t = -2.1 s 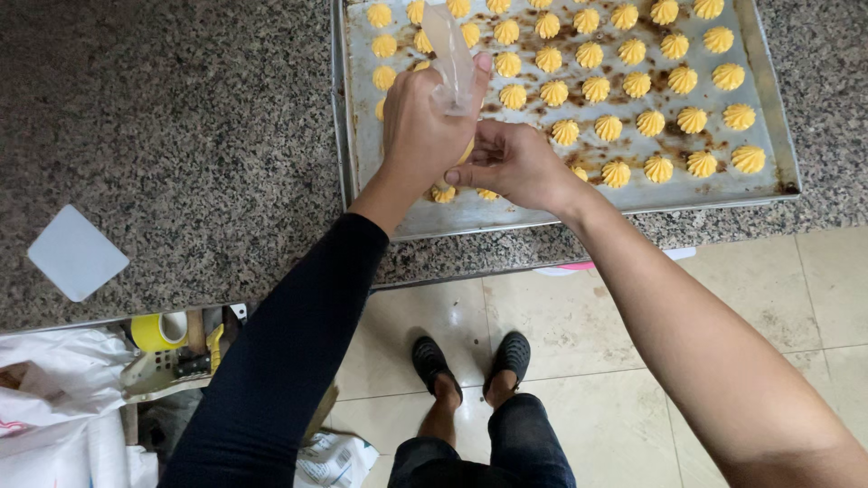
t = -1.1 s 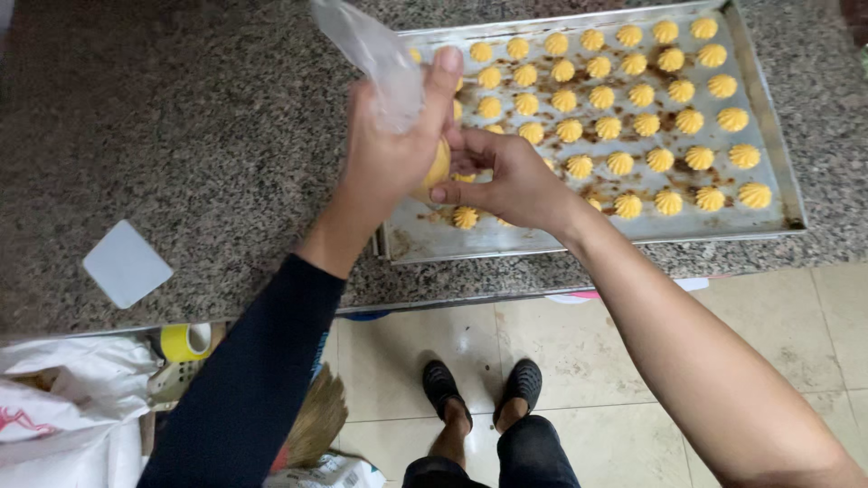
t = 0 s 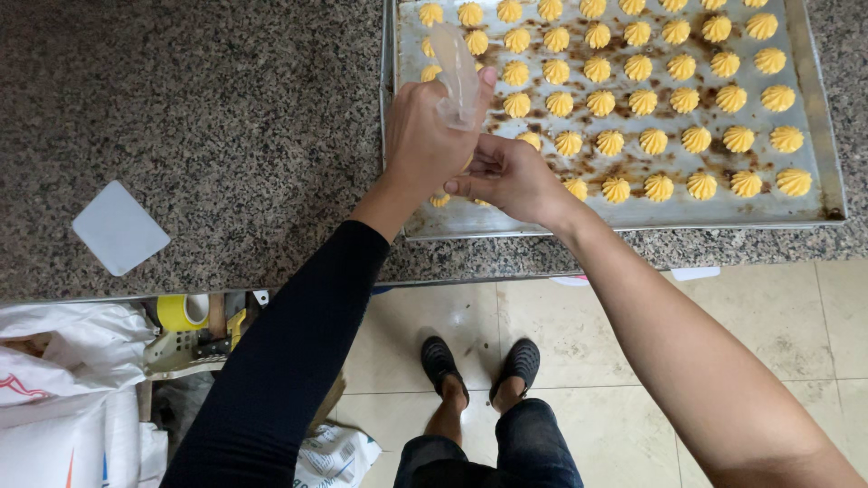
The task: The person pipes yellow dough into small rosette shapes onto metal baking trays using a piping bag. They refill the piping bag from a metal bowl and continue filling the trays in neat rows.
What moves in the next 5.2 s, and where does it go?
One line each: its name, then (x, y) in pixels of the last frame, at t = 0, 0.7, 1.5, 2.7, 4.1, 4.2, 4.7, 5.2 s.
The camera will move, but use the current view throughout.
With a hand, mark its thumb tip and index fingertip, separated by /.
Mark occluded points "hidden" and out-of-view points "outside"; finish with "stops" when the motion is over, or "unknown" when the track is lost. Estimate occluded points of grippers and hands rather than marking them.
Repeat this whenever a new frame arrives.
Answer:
clear piping bag of yellow dough: (457, 127) (462, 128) (243, 239) (393, 311) outside outside (115, 247) (387, 222)
metal baking tray full of dough rosettes: (605, 98) (605, 98) (605, 98) (416, 129) (84, 143) (77, 145) (42, 200) (42, 200)
metal baking tray with brown stains: hidden hidden hidden (479, 188) (479, 188) (479, 188) (479, 188) (469, 141)
left hand: (497, 79)/(466, 110) (498, 75)/(473, 106) (120, 227)/(169, 212) (292, 334)/(341, 310) outside outside outside (233, 180)/(313, 184)
right hand: (450, 187)/(444, 158) (454, 186)/(448, 152) (629, 212)/(595, 191) (633, 164)/(602, 176) (201, 211)/(198, 211) (212, 213)/(216, 223) (512, 153)/(510, 126) (643, 199)/(645, 161)

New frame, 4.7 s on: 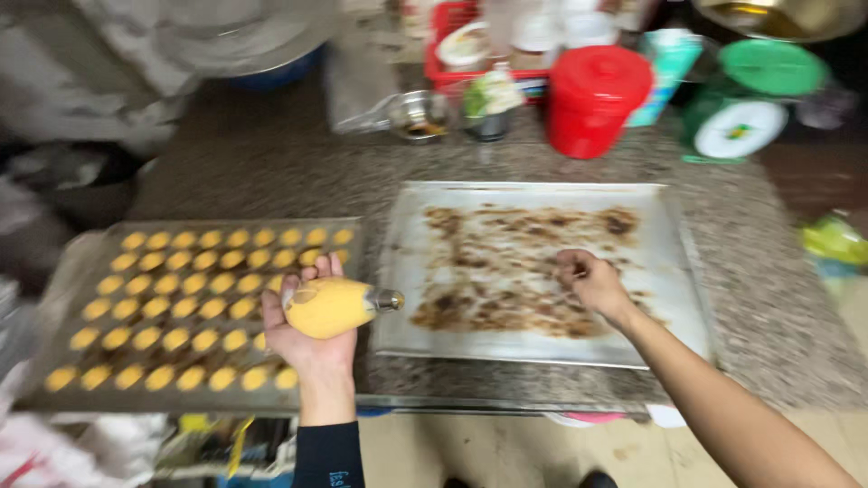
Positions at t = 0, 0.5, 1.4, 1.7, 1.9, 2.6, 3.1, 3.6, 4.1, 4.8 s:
clear piping bag of yellow dough: (330, 306) (488, 293) (706, 243) (726, 253) (751, 253) (839, 266) (757, 240) (688, 190) (703, 178) (692, 176)
metal baking tray with brown stains: (536, 271) (528, 263) (529, 324) stops
left hand: (267, 294)/(292, 290) (414, 263)/(457, 264) (737, 242)/(742, 185) (712, 223)/(723, 226) (733, 215)/(747, 227) (813, 216)/(797, 219) (839, 186)/(825, 121) (728, 152)/(705, 176) (748, 149)/(722, 165) (716, 163)/(702, 168)
right hand: (561, 273)/(558, 257) (676, 316)/(671, 287) (768, 143)/(717, 166) (833, 94)/(774, 119) (798, 137)/(765, 165) outside (740, 157)/(718, 166) (748, 212)/(747, 166) (694, 221)/(686, 198) (686, 217)/(676, 196)

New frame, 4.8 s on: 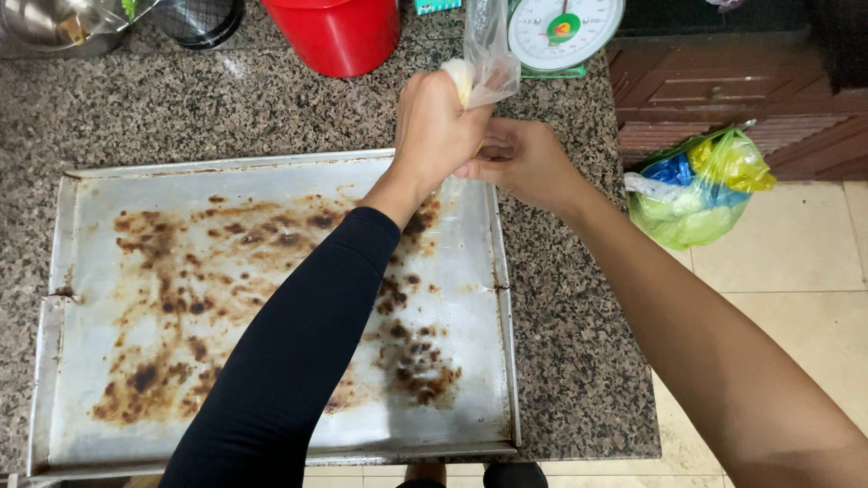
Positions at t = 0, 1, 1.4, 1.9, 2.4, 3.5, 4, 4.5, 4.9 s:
clear piping bag of yellow dough: (469, 108) (464, 105) (465, 105) (474, 103) (492, 186) (499, 184) (500, 179) (496, 198) (489, 239)
left hand: (492, 90)/(482, 95) (482, 84)/(475, 89) (485, 82)/(472, 90) (516, 36)/(508, 75) (527, 164)/(519, 174) (526, 173)/(519, 172) (527, 169)/(519, 169) (553, 135)/(541, 184) (542, 218)/(524, 244)
right hand: (462, 172)/(460, 135) (457, 171)/(454, 138) (458, 171)/(455, 137) (470, 172)/(471, 139) (491, 257)/(486, 212) (493, 257)/(487, 222) (494, 255)/(488, 219) (508, 263)/(506, 219) (495, 312)/(489, 273)

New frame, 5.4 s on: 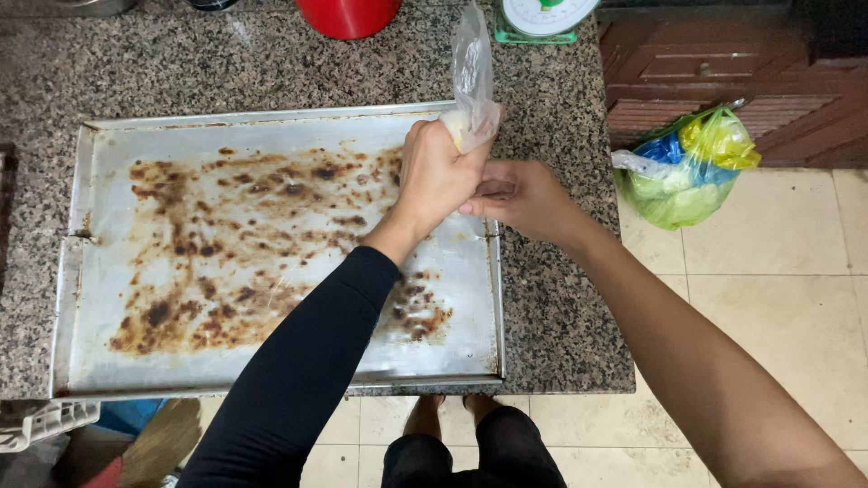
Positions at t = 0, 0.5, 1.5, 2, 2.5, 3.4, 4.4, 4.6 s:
clear piping bag of yellow dough: (465, 144) (469, 139) (469, 121) (459, 167) (483, 174) (494, 167) (491, 169) (491, 162)
left hand: (494, 120)/(486, 129) (494, 124)/(490, 127) (518, 54)/(517, 84) (488, 51)/(490, 115) (527, 106)/(514, 157) (544, 132)/(517, 169) (537, 133)/(513, 170) (540, 123)/(517, 165)
right hand: (467, 210)/(462, 182) (468, 209)/(461, 185) (481, 193)/(477, 146) (520, 186)/(516, 126) (509, 221)/(501, 174) (488, 240)/(487, 200) stops

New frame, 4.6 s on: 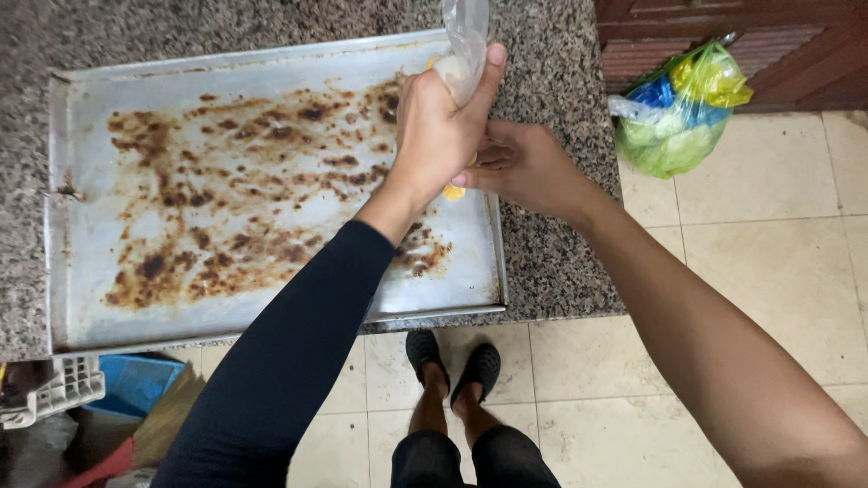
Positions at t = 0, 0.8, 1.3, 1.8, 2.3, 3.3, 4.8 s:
clear piping bag of yellow dough: (457, 98) (447, 125) (448, 129) (447, 127) (445, 123) (429, 130) (431, 140)
left hand: (501, 50)/(483, 100) (491, 85)/(469, 135) (487, 90)/(465, 136) (486, 87)/(468, 135) (485, 86)/(466, 134) (469, 87)/(459, 137) (471, 106)/(453, 150)
right hand: (459, 183)/(459, 147) (457, 201)/(453, 173) (452, 203)/(450, 176) (453, 204)/(448, 178) (450, 202)/(447, 176) (448, 205)/(444, 180) (444, 210)/(436, 188)

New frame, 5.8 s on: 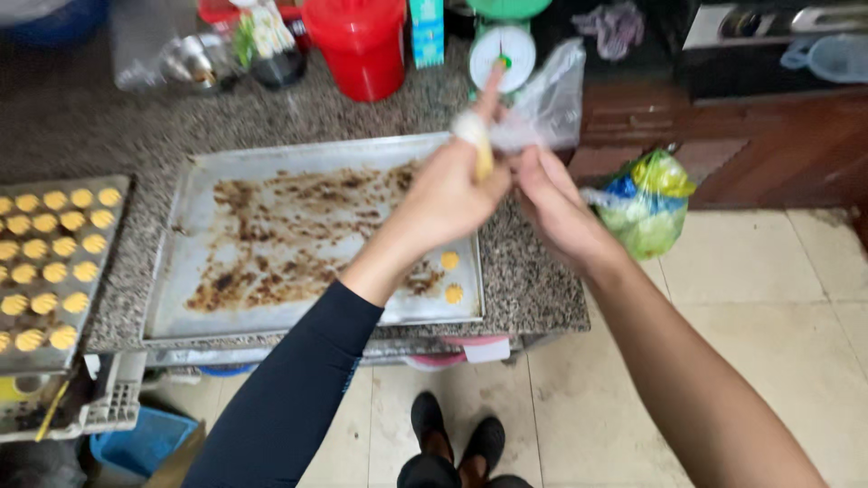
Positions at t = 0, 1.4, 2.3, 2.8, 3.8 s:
clear piping bag of yellow dough: (481, 156) (349, 116) (325, 89) (336, 93) (366, 98)
left hand: (501, 175)/(493, 72) (346, 121)/(357, 129) (352, 95)/(354, 60) (349, 64)/(357, 65) (373, 81)/(374, 85)
right hand: (528, 144)/(498, 116) outside/(356, 9) (329, 75)/(339, 69) (371, 116)/(375, 95) (376, 140)/(379, 128)

